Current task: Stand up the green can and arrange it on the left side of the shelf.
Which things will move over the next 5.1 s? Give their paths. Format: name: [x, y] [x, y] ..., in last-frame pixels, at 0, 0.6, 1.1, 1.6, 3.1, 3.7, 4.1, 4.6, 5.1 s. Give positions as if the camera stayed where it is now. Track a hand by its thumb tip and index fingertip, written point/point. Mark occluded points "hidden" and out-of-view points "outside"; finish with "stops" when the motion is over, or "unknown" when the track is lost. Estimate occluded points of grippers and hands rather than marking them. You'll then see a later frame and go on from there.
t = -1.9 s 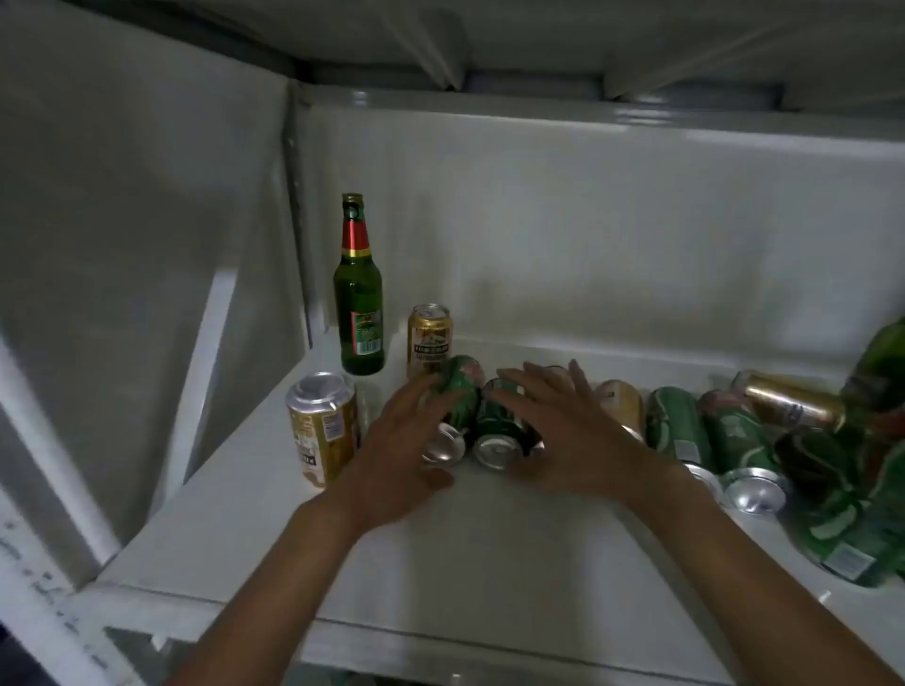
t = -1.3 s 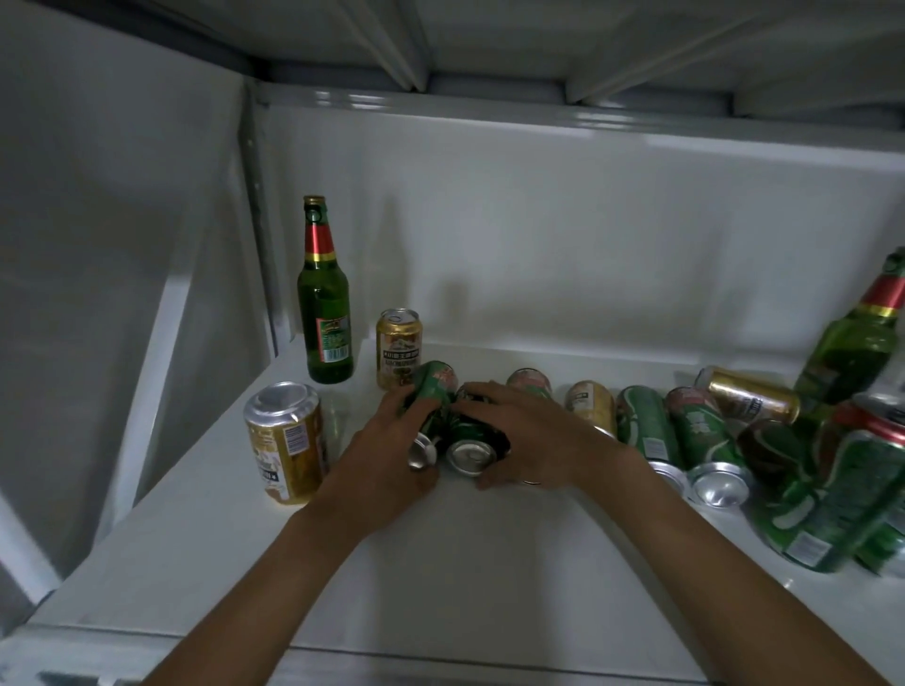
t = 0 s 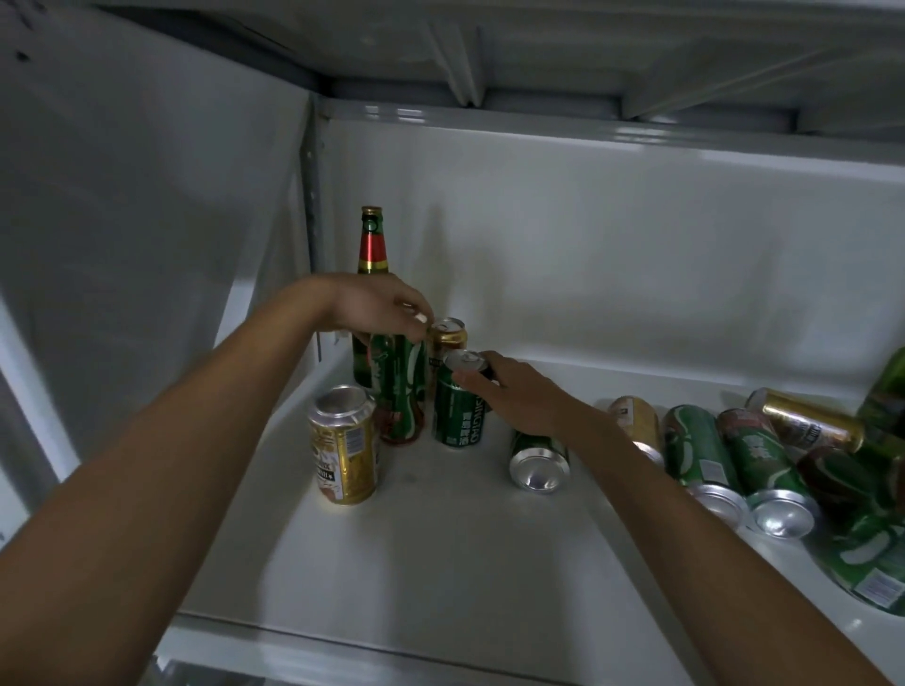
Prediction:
tall green beer can: [399, 385] [400, 379] [397, 333] stops
short green can: [461, 400] [458, 399] [470, 375] stops
tall green beer can: [539, 453] [539, 453] [539, 453] [543, 424] [540, 426] [440, 414] [436, 409] [431, 425] [431, 425]
short gold can: [636, 427] [636, 427] [636, 427] [619, 442] [599, 421] [508, 442] [490, 435] stops
tall green beer can: [764, 471] [764, 471] [764, 471] [764, 471] [764, 471] [764, 471] [764, 471] [764, 471] [762, 440]
left hand: [423, 332]/[434, 319] [419, 344]/[431, 310] [475, 262]/[483, 234] [577, 428]/[560, 405] [546, 427]/[527, 349] [453, 433]/[416, 361] [450, 430]/[410, 359] [496, 441]/[459, 369] [703, 454]/[687, 406]
right hand: [458, 371]/[464, 365] [454, 371]/[458, 363] [555, 346]/[545, 358] [596, 399]/[617, 391] [576, 427]/[598, 382] [484, 469]/[514, 400] [458, 461]/[505, 389] [530, 448]/[603, 379] [738, 442]/[739, 427]

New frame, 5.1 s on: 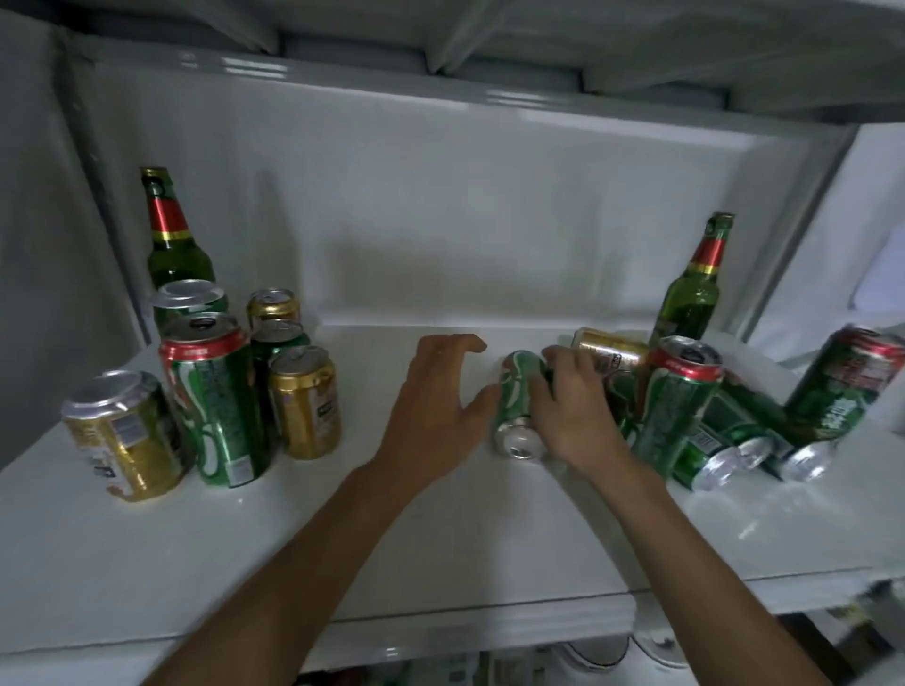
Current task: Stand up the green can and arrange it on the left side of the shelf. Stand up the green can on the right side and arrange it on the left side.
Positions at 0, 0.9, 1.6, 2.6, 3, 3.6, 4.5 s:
tall green beer can: [520, 405] [457, 415] [406, 431] [406, 349] [375, 337] [389, 329] [389, 329]
tall green beer can: [560, 371] [548, 387] [519, 428] [487, 367] [450, 355] [447, 354] [464, 339]
left hand: [494, 389]/[485, 348] [484, 378]/[458, 356] [448, 385]/[424, 356] [426, 350]/[386, 286] [393, 349]/[358, 288] [415, 327]/[386, 267] [704, 415]/[674, 336]
right hand: [537, 374]/[542, 362] [529, 430]/[520, 430] [529, 442]/[482, 393] [467, 370]/[479, 351] [430, 362]/[448, 337] [429, 366]/[455, 337] outside

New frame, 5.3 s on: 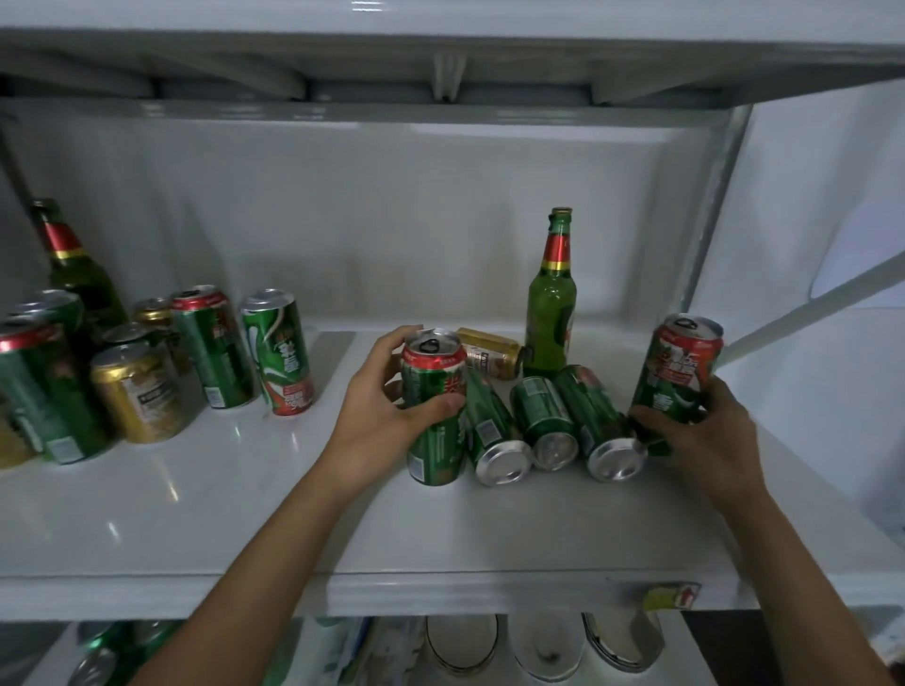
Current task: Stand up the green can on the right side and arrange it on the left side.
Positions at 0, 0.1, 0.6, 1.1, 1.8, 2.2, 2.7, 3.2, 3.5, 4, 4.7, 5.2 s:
tall green beer can: [434, 409] [422, 407] [221, 390] [162, 401] stops
tall green beer can: [674, 383] [685, 370] [380, 371] [265, 399] [251, 399] stops
tall green beer can: [492, 429] [492, 429] [492, 429] [492, 429] [492, 429] [492, 429] [487, 426] [463, 431] [462, 433] [448, 385] [414, 364] [404, 361]
tall green beer can: [598, 421] [598, 421] [598, 421] [598, 421] [598, 421] [598, 421] [598, 421] [601, 434] [591, 445] [596, 380] [567, 369] [586, 364]
left hand: [457, 405]/[430, 336] [444, 405]/[415, 335] [240, 372]/[199, 311] [178, 388]/[129, 328] [118, 363]/[91, 311] [283, 436]/[306, 437] [502, 377]/[463, 380] [488, 396]/[455, 385] [495, 404]/[469, 376] [469, 374]/[437, 308] [433, 373]/[401, 299] [420, 369]/[374, 300]
right hand: [634, 414]/[676, 383] [639, 401]/[687, 369] [334, 426]/[370, 365] [213, 446]/[259, 382] [221, 430]/[289, 357] [561, 370]/[595, 344] [649, 429]/[593, 377] [617, 468]/[585, 389] [604, 479]/[559, 403] [583, 414]/[579, 366] [549, 375]/[562, 361] [558, 363]/[587, 359]

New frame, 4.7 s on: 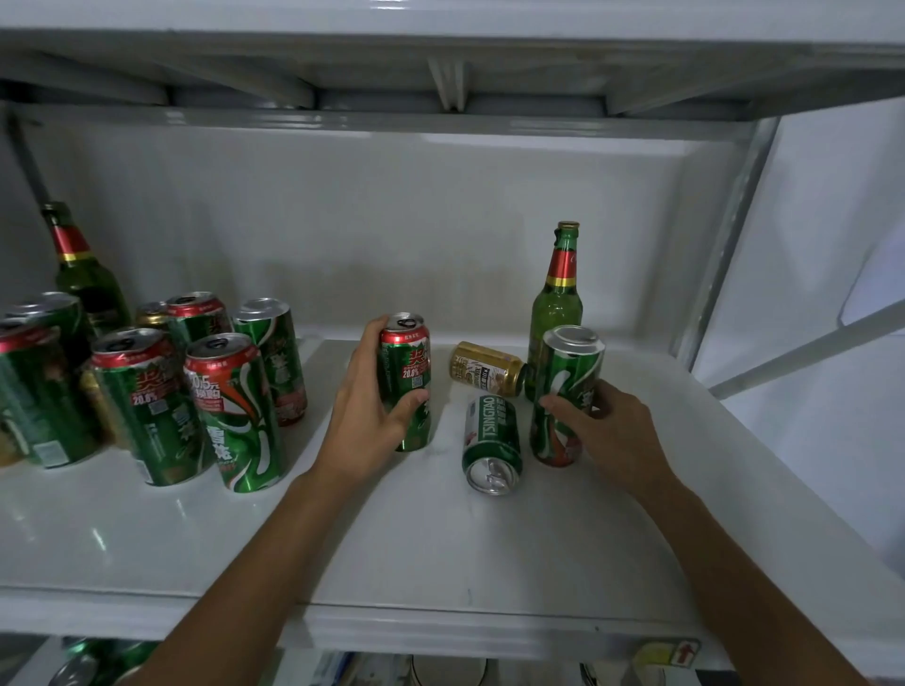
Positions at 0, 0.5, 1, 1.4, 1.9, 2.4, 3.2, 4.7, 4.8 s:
tall green beer can: [404, 382] [394, 378] [383, 368] stops
tall green beer can: [564, 396] [584, 392] stops
short green can: [492, 444] [492, 444] [492, 444] [531, 461] [412, 440] [374, 435] [367, 433] [337, 419] [337, 417]
short gold can: [488, 369] [488, 369] [488, 369] [488, 369] [488, 369] [470, 363] [468, 375] [451, 418] [451, 418]
left hand: [425, 392]/[393, 314] [413, 387]/[367, 314] [470, 442]/[521, 394] [498, 474]/[553, 434] [435, 450]/[403, 394] [396, 440]/[364, 398] [391, 441]/[358, 395] [353, 420]/[304, 372] [352, 416]/[305, 369]
right hand: [549, 398]/[564, 384] [558, 386]/[592, 383] [583, 398]/[629, 370] [637, 397]/[650, 388] [544, 402]/[537, 391] [491, 393]/[477, 353] [471, 400]/[476, 362] [415, 411]/[452, 387] [416, 413]/[449, 383]

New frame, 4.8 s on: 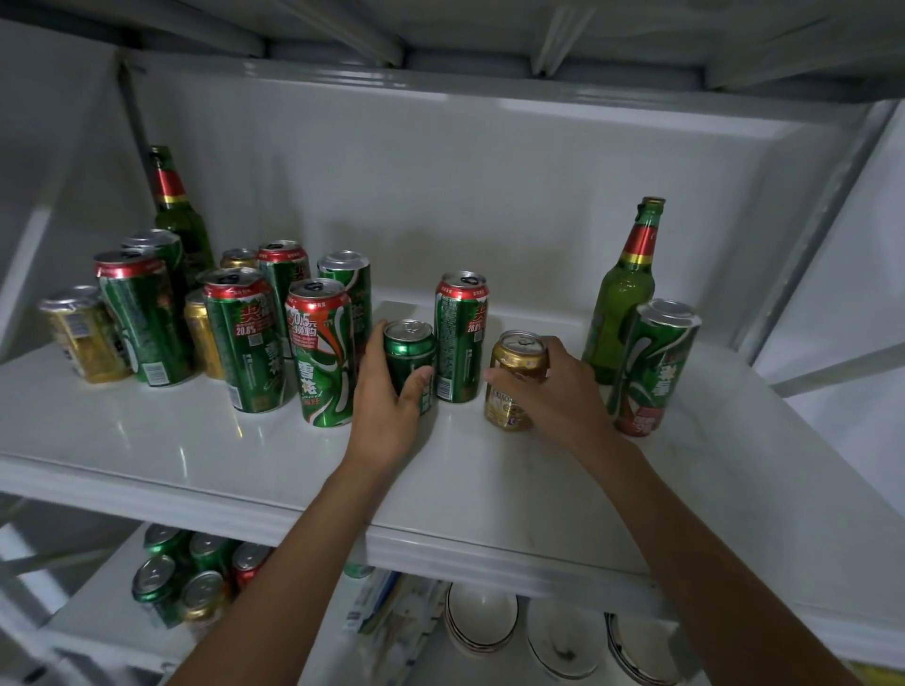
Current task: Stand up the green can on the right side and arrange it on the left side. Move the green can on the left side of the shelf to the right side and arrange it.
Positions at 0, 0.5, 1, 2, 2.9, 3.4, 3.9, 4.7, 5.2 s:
tall green beer can: [460, 337] [460, 337] [460, 337] [657, 348] [729, 374] [708, 350] [706, 353] [699, 356] [699, 356]
tall green beer can: [655, 368] [655, 368] [655, 368] [816, 398] [797, 389] [763, 359] [760, 360] [754, 369] [754, 369]
short green can: [409, 368] [403, 344] stops
short gold can: [516, 380] [464, 394] stops
left hand: [425, 367]/[384, 319] [425, 344]/[386, 306] [477, 288]/[458, 233] [705, 322]/[696, 271] [782, 353]/[778, 317] [758, 324]/[748, 292] [754, 331]/[746, 291] [439, 303]/[442, 276] [109, 340]/[108, 294]
right hand: [487, 371]/[517, 347] [427, 387]/[473, 363] [664, 316]/[692, 310] [799, 395]/[841, 331] [786, 382]/[831, 332] [753, 352]/[796, 308] [756, 359]/[791, 312] [570, 341]/[585, 294] [331, 354]/[345, 303]

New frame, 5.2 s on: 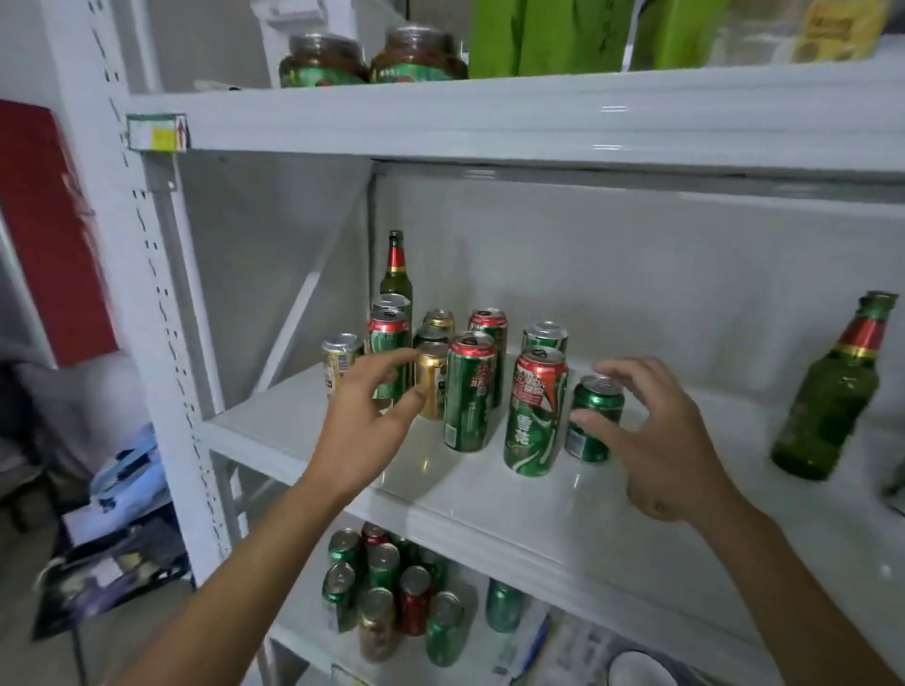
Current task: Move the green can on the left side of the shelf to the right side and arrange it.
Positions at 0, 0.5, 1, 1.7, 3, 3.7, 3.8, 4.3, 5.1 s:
tall green beer can: [470, 392] [469, 390] [468, 390] [529, 395] outside outside outside outside outside
tall green beer can: [534, 412] [530, 406] [526, 405] [624, 443] outside outside outside outside outside
left hand: [422, 384]/[422, 350] [490, 371]/[472, 321] [482, 379]/[476, 332] [550, 380]/[559, 321] outside outside outside outside outside/[837, 399]
right hand: [577, 415]/[591, 373] [511, 423]/[544, 359] [502, 421]/[542, 373] [594, 457]/[654, 409] outside outside outside outside outside

